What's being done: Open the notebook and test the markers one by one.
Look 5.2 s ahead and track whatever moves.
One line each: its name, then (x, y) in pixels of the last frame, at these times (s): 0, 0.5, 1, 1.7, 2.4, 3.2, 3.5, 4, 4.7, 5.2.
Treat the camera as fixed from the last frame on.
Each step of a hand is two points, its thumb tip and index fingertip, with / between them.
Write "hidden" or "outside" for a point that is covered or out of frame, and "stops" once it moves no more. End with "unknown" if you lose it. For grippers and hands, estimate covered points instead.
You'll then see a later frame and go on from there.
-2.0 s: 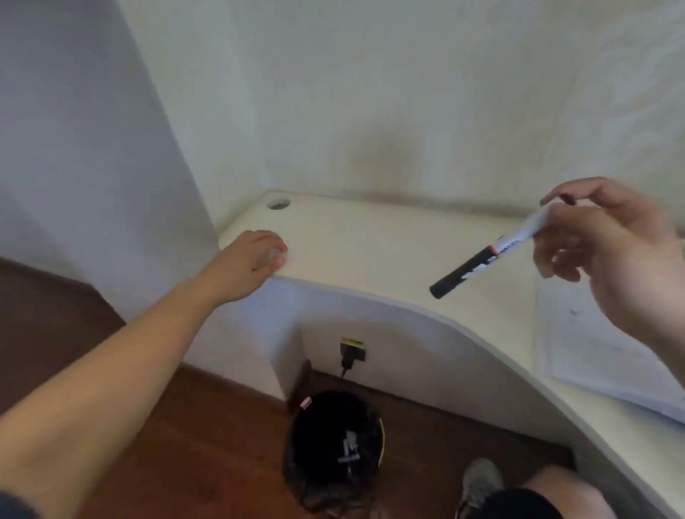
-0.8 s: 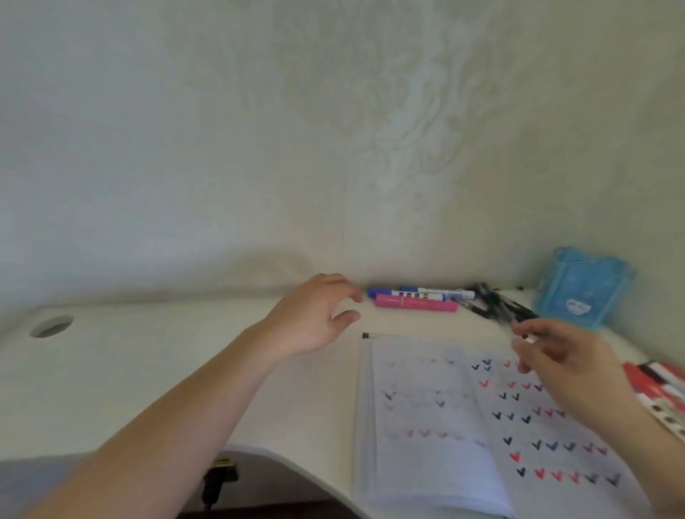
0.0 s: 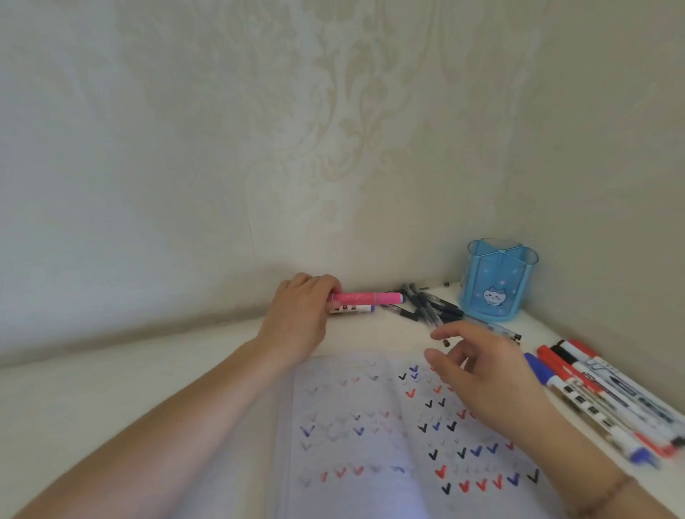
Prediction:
pink marker: (359, 299) (453, 378) (441, 385) (529, 359) (546, 457) (500, 405) (494, 404) (460, 413) (451, 413) (423, 428)
left hand: (335, 299)/(338, 293) (428, 373)/(416, 376) (427, 399)/(419, 397) (407, 428)/(400, 398) (403, 434)/(397, 411) (406, 406)/(408, 368) (411, 393)/(416, 373) (416, 389)/(422, 390) (422, 403)/(423, 395) (370, 341)/(405, 365)
right hand: (422, 348)/(427, 331) (408, 361)/(440, 379) (402, 368)/(439, 385) (458, 371)/(498, 382) (470, 470)/(513, 484) (512, 413)/(476, 383) (509, 412)/(489, 395) (461, 427)/(451, 406) (446, 440)/(439, 408) (436, 436)/(414, 405)

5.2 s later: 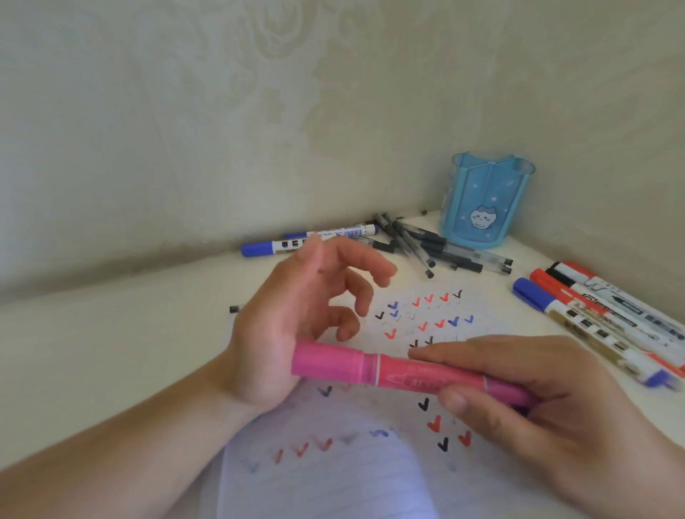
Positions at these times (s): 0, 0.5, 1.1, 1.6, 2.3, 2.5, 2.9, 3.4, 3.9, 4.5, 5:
pink marker: (417, 376) (410, 407) (406, 393) (492, 350) hidden hidden hidden hidden hidden hidden hidden
blue-capped marker with gold label: (281, 247) (281, 247) (281, 247) (281, 247) (281, 247) (281, 247) (281, 247) (310, 241) (337, 228) (497, 288) (521, 298)
left hand: (338, 254)/(390, 295) (369, 277)/(319, 350) (364, 281)/(326, 355) (190, 293)/(195, 305) outside outside outside (285, 245)/(294, 234) (321, 225)/(323, 222) (467, 307)/(488, 325) (473, 334)/(515, 307)
right hand: (442, 386)/(405, 346) (418, 419)/(389, 383) (411, 416)/(386, 388) (588, 328)/(513, 311) outside outside unknown

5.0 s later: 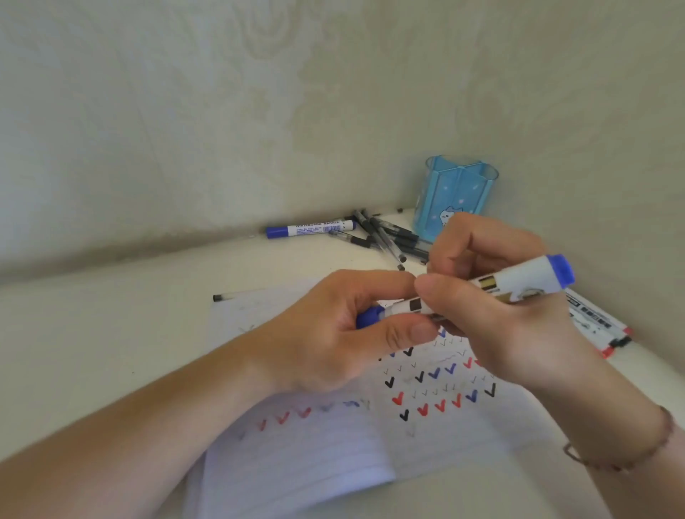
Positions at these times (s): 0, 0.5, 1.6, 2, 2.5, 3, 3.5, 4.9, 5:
blue-capped marker with gold label: (471, 291) (509, 349) (521, 337) (473, 329) (472, 345) (445, 291) (423, 300) hidden hidden
left hand: (429, 321)/(464, 298) (371, 301)/(405, 312) (417, 355)/(400, 322) (432, 347)/(415, 321) (383, 266)/(394, 325) (383, 252)/(382, 292) (25, 289)/(23, 314) outside outside
right hand: (421, 277)/(452, 289) (435, 371)/(472, 379) (429, 355)/(471, 356) (480, 334)/(447, 322) unknown

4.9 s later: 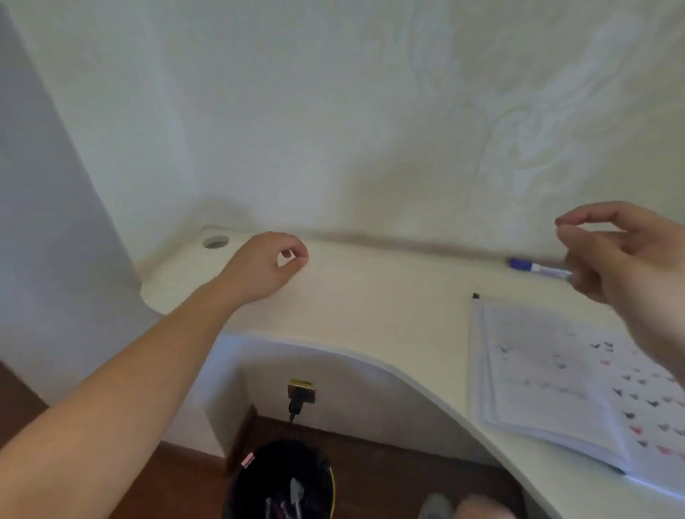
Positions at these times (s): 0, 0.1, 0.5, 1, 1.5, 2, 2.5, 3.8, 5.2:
blue whiteboard marker with blue print: (546, 270) (546, 270) (554, 271) (546, 273) (628, 319) (666, 330) (676, 366) outside outside
left hand: (302, 259)/(304, 263) (351, 256)/(352, 259) (541, 267)/(543, 262) (528, 266)/(539, 267) (634, 300)/(648, 290) (669, 269)/(664, 267) (665, 326)/outside outside (631, 365)/(645, 339)
right hand: (563, 223)/(561, 226) (615, 254)/(613, 259) (665, 346)/(672, 346) (676, 337)/(682, 334) (658, 347)/(665, 334) (681, 336)/(673, 336) (684, 332)/(666, 352) outside outside

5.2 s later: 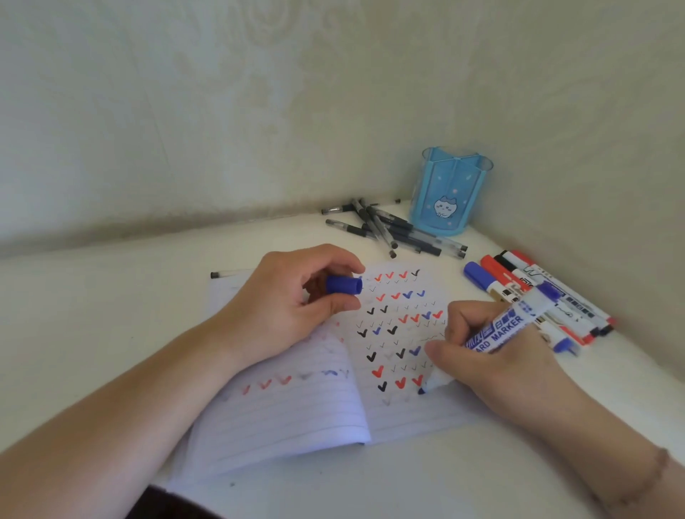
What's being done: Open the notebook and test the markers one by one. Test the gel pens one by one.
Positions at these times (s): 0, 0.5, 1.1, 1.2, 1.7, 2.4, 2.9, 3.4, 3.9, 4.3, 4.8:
blue whiteboard marker with blue print: (493, 335) (507, 316) (434, 312) (431, 310) (426, 334) (514, 247) (527, 276) (533, 253) stops
clear gel pen with black grip: (233, 273) (233, 273) (233, 273) (233, 273) (233, 273) (233, 273) (268, 268) (342, 233) (474, 269) (539, 312) (517, 328)
left hand: (360, 301)/(363, 269) (366, 299)/(371, 279) (381, 313)/(384, 291) (378, 307)/(383, 292) (375, 316)/(382, 317) (355, 298)/(362, 256) (257, 262)/(256, 256) (311, 231)/(317, 233) (451, 304)/(453, 270) (378, 318)/(372, 279) (372, 317)/(371, 278)
right hand: (423, 345)/(475, 359) (422, 312)/(466, 336) (436, 313)/(413, 306) (430, 309)/(410, 305) (413, 329)/(400, 324) (517, 270)/(516, 258) (525, 287)/(535, 286) (479, 271)/(479, 258) (462, 283)/(464, 288) (433, 337)/(470, 356) (441, 350)/(486, 365)

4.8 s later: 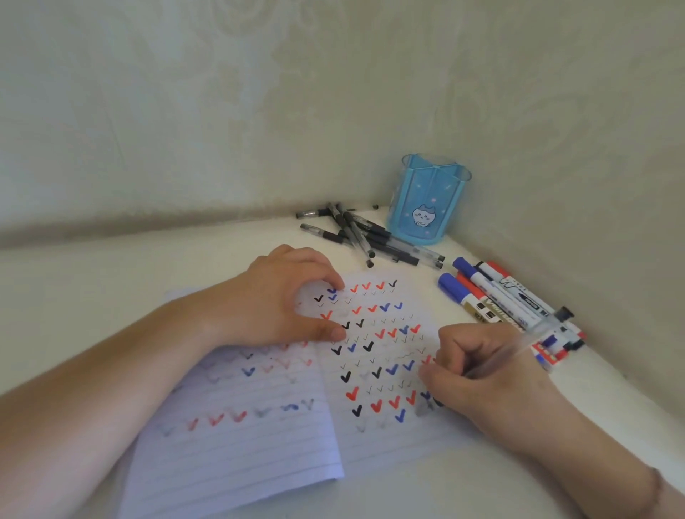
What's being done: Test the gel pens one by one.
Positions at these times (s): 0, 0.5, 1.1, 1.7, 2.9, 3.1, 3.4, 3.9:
clear gel pen with black grip: (503, 355) (555, 330) (273, 278) hidden hidden hidden hidden hidden
capped black gel pen: (330, 235) (330, 235) (330, 235) hidden (335, 240) (309, 243) (356, 230) (487, 334)
left hand: (347, 333)/(348, 289) (335, 312)/(339, 270) outside outside (327, 234)/(326, 228) (287, 236)/(283, 233) (297, 221)/(300, 244) (431, 330)/(449, 350)
right hand: (419, 370)/(466, 387) (455, 328)/(476, 333) (337, 294)/(362, 299) unknown

